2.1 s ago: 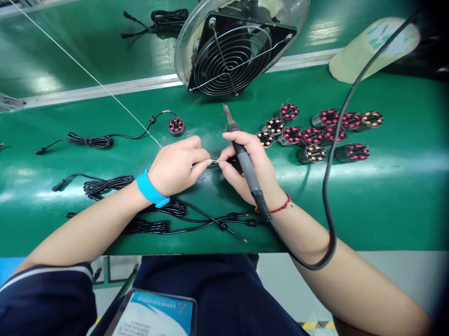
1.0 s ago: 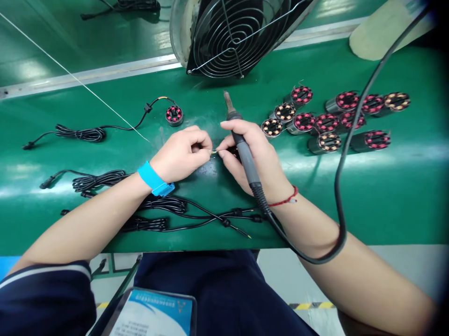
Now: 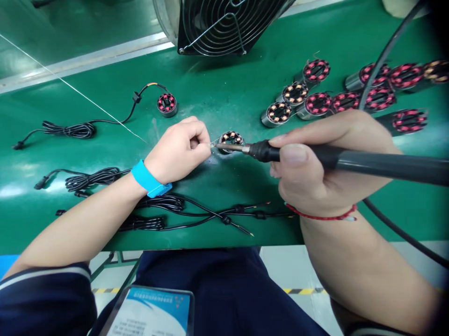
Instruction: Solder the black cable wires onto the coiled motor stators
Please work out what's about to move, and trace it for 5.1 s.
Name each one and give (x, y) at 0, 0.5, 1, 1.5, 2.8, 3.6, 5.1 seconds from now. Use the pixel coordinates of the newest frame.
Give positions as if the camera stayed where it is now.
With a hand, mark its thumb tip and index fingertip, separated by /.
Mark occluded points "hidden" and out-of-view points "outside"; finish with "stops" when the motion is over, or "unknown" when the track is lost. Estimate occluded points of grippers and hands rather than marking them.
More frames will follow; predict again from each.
soldering iron: (344, 160) (334, 151) (251, 157) (255, 154) (268, 161) (309, 152) (333, 147)
thin silver solder wire: (102, 108) (102, 108) (95, 104) (80, 97) (89, 68) (99, 85) (118, 94)
left hand: (201, 147)/(202, 153) (201, 146)/(202, 153) (202, 146)/(204, 152) (205, 142)/(208, 146) (207, 144)/(212, 150) stops
right hand: (276, 146)/(263, 149) (267, 139)/(260, 122) (219, 147)/(211, 129) (224, 147)/(217, 124) (229, 152)/(222, 132) (248, 132)/(246, 108) (251, 137)/(256, 105)

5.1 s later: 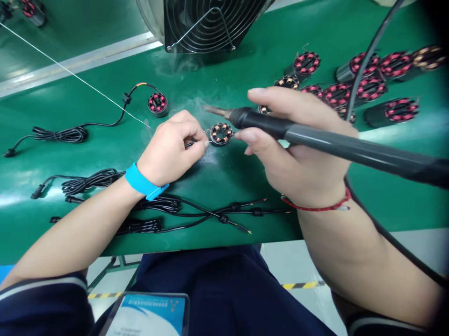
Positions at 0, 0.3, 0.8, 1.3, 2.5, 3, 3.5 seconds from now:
soldering iron: (323, 140) (279, 153) (246, 146) (236, 150) (277, 137) (297, 128) (291, 126)
thin silver solder wire: (105, 96) (101, 94) (84, 88) (70, 99) (45, 64) (45, 64) hidden
copper-coiled motor stator: (221, 133) (219, 133) (216, 135) (216, 144) (158, 115) outside hidden
red-coiled motor stator: (159, 105) (159, 105) (159, 105) (159, 105) (148, 95) outside hidden
bundled black cable: (90, 181) (88, 181) (85, 183) (81, 186) (60, 191) (48, 124) hidden
left hand: (202, 141)/(204, 149) (200, 142)/(204, 149) (194, 145)/(199, 137) (201, 140)/(196, 146) (176, 130)/(159, 112) (139, 10)/(127, 2) unknown
right hand: (242, 133)/(244, 100) (228, 134)/(217, 115) (219, 141)/(207, 116) (211, 152)/(203, 121) (247, 127)/(243, 97) (268, 108)/(265, 78) (263, 115)/(259, 85)

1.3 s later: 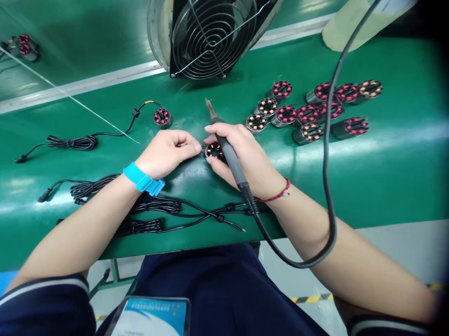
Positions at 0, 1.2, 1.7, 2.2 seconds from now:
soldering iron: (230, 157) (261, 146) (275, 140) (271, 138)
thin silver solder wire: (95, 114) (73, 85) (73, 85) hidden
copper-coiled motor stator: (213, 151) (167, 128) outside outside
red-coiled motor stator: (162, 118) (159, 112) outside outside
bundled black cable: (95, 187) (72, 193) (64, 133) hidden
left hand: (200, 149)/(196, 154) (179, 140)/(163, 125) (150, 45)/(139, 39) unknown
right hand: (209, 159)/(203, 133) (238, 138)/(234, 116) (253, 125)/(249, 103) (250, 129)/(245, 108)

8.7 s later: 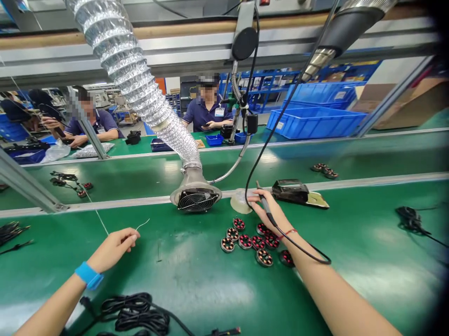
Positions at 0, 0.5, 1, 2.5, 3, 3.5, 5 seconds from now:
soldering iron: (267, 207) (258, 239) (236, 255) (218, 280) (220, 282) (221, 278) (234, 268)
thin silver solder wire: (102, 222) (117, 211) (130, 212) (135, 221) (135, 221) (138, 221) (144, 216)
copper-coiled motor stator: (227, 245) (227, 245) (225, 248) (202, 275) (202, 272) (202, 270) (206, 265)
bundled black cable: (128, 304) (128, 304) (128, 304) (128, 304) (128, 304) (128, 304) (127, 332)
left hand: (138, 234)/(139, 240) (174, 258)/(171, 263) (193, 265)/(189, 275) (200, 264)/(189, 265) (190, 247)/(184, 250) (196, 253)/(190, 264) (196, 308)/(191, 313)
right hand: (252, 201)/(253, 193) (242, 231)/(235, 225) (225, 250)/(218, 241) (205, 281)/(198, 265) (206, 280)/(201, 265) (204, 278)/(203, 259) (218, 267)/(216, 247)

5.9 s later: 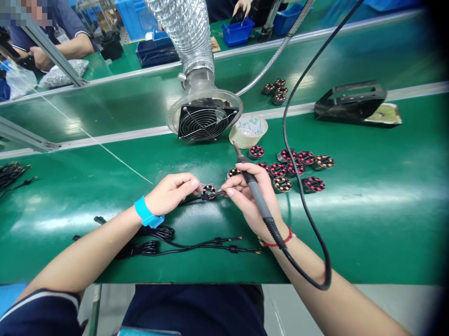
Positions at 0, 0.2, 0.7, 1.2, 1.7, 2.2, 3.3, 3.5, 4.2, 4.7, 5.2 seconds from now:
soldering iron: (254, 187) (256, 188) (257, 202) (243, 190) (225, 190) (257, 214) (258, 214) (258, 214) (256, 210) (225, 197) (215, 186)
thin silver solder wire: (119, 160) (126, 151) (117, 153) (111, 150) (110, 154) (116, 165) (124, 165) (124, 165) (124, 165) (122, 163) (127, 166)
bundled black cable: (156, 231) (157, 235) (148, 238) (149, 242) (147, 232) (155, 227) (163, 222) stops
left hand: (202, 182)/(201, 193) (210, 182)/(207, 197) (222, 195)/(219, 206) (206, 200)/(203, 195) (191, 190)/(190, 191) (188, 191)/(191, 196) (191, 190)/(192, 194) (191, 190)/(192, 194) (191, 190)/(193, 195) (192, 188)/(193, 192) (194, 186)/(194, 190)
right hand: (227, 189)/(238, 169) (226, 190)/(239, 168) (226, 195)/(236, 178) (216, 195)/(222, 177) (214, 192)/(207, 176) (225, 199)/(227, 192) (223, 201)/(225, 195) (224, 201)/(225, 195) (224, 197)/(225, 190) (207, 187)/(197, 176) (204, 183)/(197, 170)

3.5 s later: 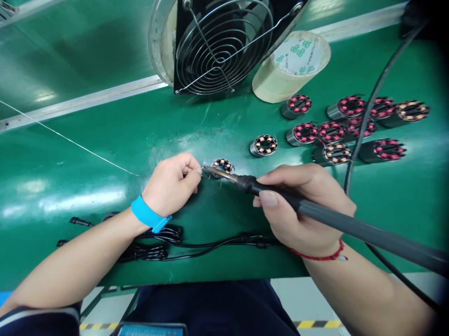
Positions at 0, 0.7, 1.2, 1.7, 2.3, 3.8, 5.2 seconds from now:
soldering iron: (326, 217) (326, 212) (255, 186) (233, 167) (228, 164) (310, 209) (291, 202)
thin silver solder wire: (88, 149) (89, 150) (83, 147) (94, 153) (95, 155) (99, 159) (95, 151)
copper-coiled motor stator: (222, 169) (222, 169) (218, 170) (213, 167) (213, 165) (224, 171) (225, 170)
left hand: (196, 174)/(198, 180) (196, 174)/(199, 180) (197, 171)/(199, 177) (199, 169)/(201, 174) (203, 168)/(202, 172) (197, 169)/(199, 174) (199, 165)/(200, 170)
right hand: (252, 192)/(254, 183) (254, 187)/(256, 176) (223, 171)/(206, 155) (215, 163)/(204, 145) (213, 157)/(203, 142) (250, 192)/(259, 185) (242, 177)/(230, 155)

